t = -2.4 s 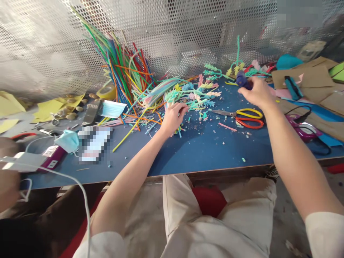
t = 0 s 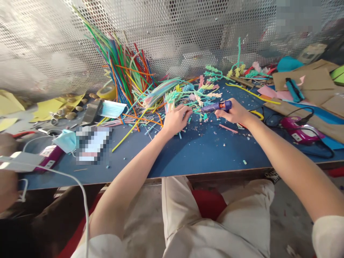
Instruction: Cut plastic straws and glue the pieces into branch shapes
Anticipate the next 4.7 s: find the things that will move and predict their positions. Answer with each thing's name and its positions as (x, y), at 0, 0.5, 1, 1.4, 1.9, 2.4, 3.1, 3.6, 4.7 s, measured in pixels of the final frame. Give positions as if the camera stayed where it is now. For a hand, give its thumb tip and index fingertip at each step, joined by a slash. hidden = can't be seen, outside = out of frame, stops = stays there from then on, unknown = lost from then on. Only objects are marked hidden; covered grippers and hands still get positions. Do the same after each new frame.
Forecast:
purple glue gun: (220, 106) (222, 106) (221, 105) (236, 98) (240, 105) stops
mint green straw branch: (196, 110) (196, 109) (195, 108) (186, 99) (189, 103) (190, 103) (194, 105) (199, 109) (200, 110)
small green straw piece: hidden hidden hidden hidden hidden (206, 114) (210, 105) (205, 107) (204, 110)
left hand: (191, 112)/(191, 113) (191, 112)/(191, 113) (189, 110)/(189, 112) (177, 103)/(178, 104) (181, 105)/(183, 106) (183, 106)/(185, 107) (185, 107)/(186, 108) (192, 110)/(193, 112) (194, 112)/(195, 112)
right hand: (214, 114)/(219, 118) (213, 114)/(222, 118) (213, 112)/(226, 116) (229, 101)/(240, 93) (207, 114)/(202, 113) (206, 114)/(207, 116) (209, 106)/(210, 107) (205, 107)/(206, 106) (203, 111)/(204, 109)

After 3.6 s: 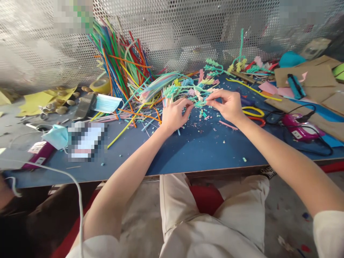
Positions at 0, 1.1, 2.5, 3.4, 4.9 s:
left hand: (191, 106)/(192, 107) (193, 107)/(194, 108) (195, 108)/(196, 103) (193, 108)/(194, 107) (187, 101)/(188, 101)
right hand: (205, 102)/(206, 102) (203, 106)/(203, 104) (207, 104)/(208, 107) (206, 105)/(202, 104) (212, 100)/(213, 105)

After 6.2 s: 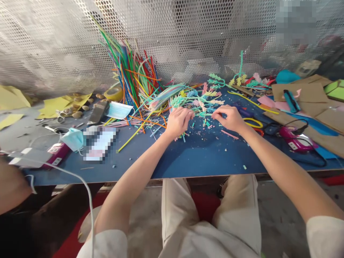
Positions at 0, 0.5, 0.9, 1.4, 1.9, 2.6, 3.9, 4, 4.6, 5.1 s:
mint green straw branch: (201, 114) (202, 117) (202, 117) (202, 117) (201, 117) (202, 115) (203, 116) (203, 115) (199, 110) (191, 99)
left hand: (191, 113)/(192, 117) (193, 114)/(193, 115) (194, 116)/(195, 117) (193, 116)/(192, 117) (192, 117)/(192, 117) (194, 114)/(194, 114) (197, 119)/(198, 118) (196, 117)/(197, 116) (192, 112)/(193, 111) (182, 103)/(183, 102)
right hand: (212, 115)/(213, 119) (210, 116)/(215, 123) (210, 115)/(214, 122) (210, 116)/(211, 120) (211, 116)/(212, 121) (212, 115)/(213, 120) (208, 118)/(208, 117) (209, 116)/(209, 115) (202, 126)/(199, 123) (208, 116)/(204, 116)

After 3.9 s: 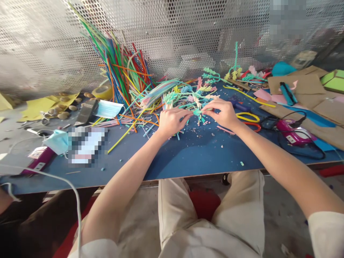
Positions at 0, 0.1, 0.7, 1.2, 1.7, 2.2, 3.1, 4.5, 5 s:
mint green straw branch: (197, 112) (196, 111) (192, 106) (184, 94) (188, 100) stops
left hand: (191, 115)/(192, 114) (190, 114)/(191, 112) (185, 108)/(186, 107) (173, 99)/(175, 98) (178, 105)/(182, 104) (177, 105)/(181, 104) (179, 105)/(181, 105) stops
right hand: (202, 114)/(202, 113) (203, 112)/(203, 111) (196, 123)/(194, 120) (203, 112)/(199, 113) (200, 118)/(200, 119) (203, 113)/(202, 115) (201, 118)/(201, 118) (202, 115)/(200, 116) (206, 114)/(210, 114)

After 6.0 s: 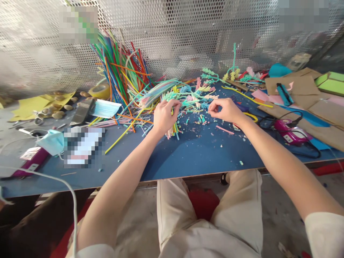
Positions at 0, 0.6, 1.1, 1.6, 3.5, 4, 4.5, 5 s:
purple glue gun: (239, 106) (239, 106) (239, 106) (235, 103) (219, 101) (218, 103) (232, 96) (243, 109)
mint green straw branch: (188, 102) (188, 102) (187, 102) (188, 103) (192, 108) (192, 108) (184, 99) (182, 98)
left hand: (179, 106)/(181, 106) (178, 105)/(180, 106) (178, 105)/(181, 107) (178, 106)/(180, 107) (185, 110)/(186, 111) (185, 111)/(186, 111) (173, 103)/(175, 103) (173, 102)/(175, 103)
right hand: (210, 113)/(213, 113) (208, 111)/(207, 111) (232, 107)/(233, 102) (236, 105)/(242, 98) (210, 111)/(216, 115) (211, 110)/(224, 115) (226, 103)/(233, 97) (197, 118)/(193, 119)

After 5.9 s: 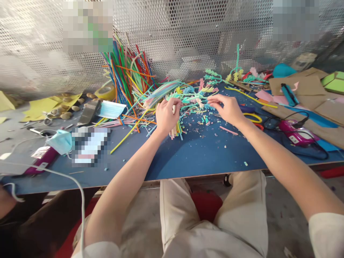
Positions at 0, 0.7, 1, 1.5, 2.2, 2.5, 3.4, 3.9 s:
mint green straw branch: (189, 100) (193, 104) (193, 105) (198, 109) (198, 110) stops
small green straw piece: (206, 102) (208, 98) (207, 102) (204, 107) (202, 109) (203, 110) stops
left hand: (178, 104)/(180, 105) (184, 107)/(185, 108) (184, 108)/(185, 108) (189, 112)/(191, 113) (190, 113)/(192, 114) (189, 112)/(192, 114) (190, 113)/(191, 114) (192, 113)/(192, 114)
right hand: (210, 104)/(207, 103) (216, 100)/(211, 98) (213, 105)/(210, 102) (206, 109)/(207, 104) (205, 111)/(205, 106) (205, 112)/(205, 104) (203, 113)/(203, 115) (206, 112)/(205, 116)

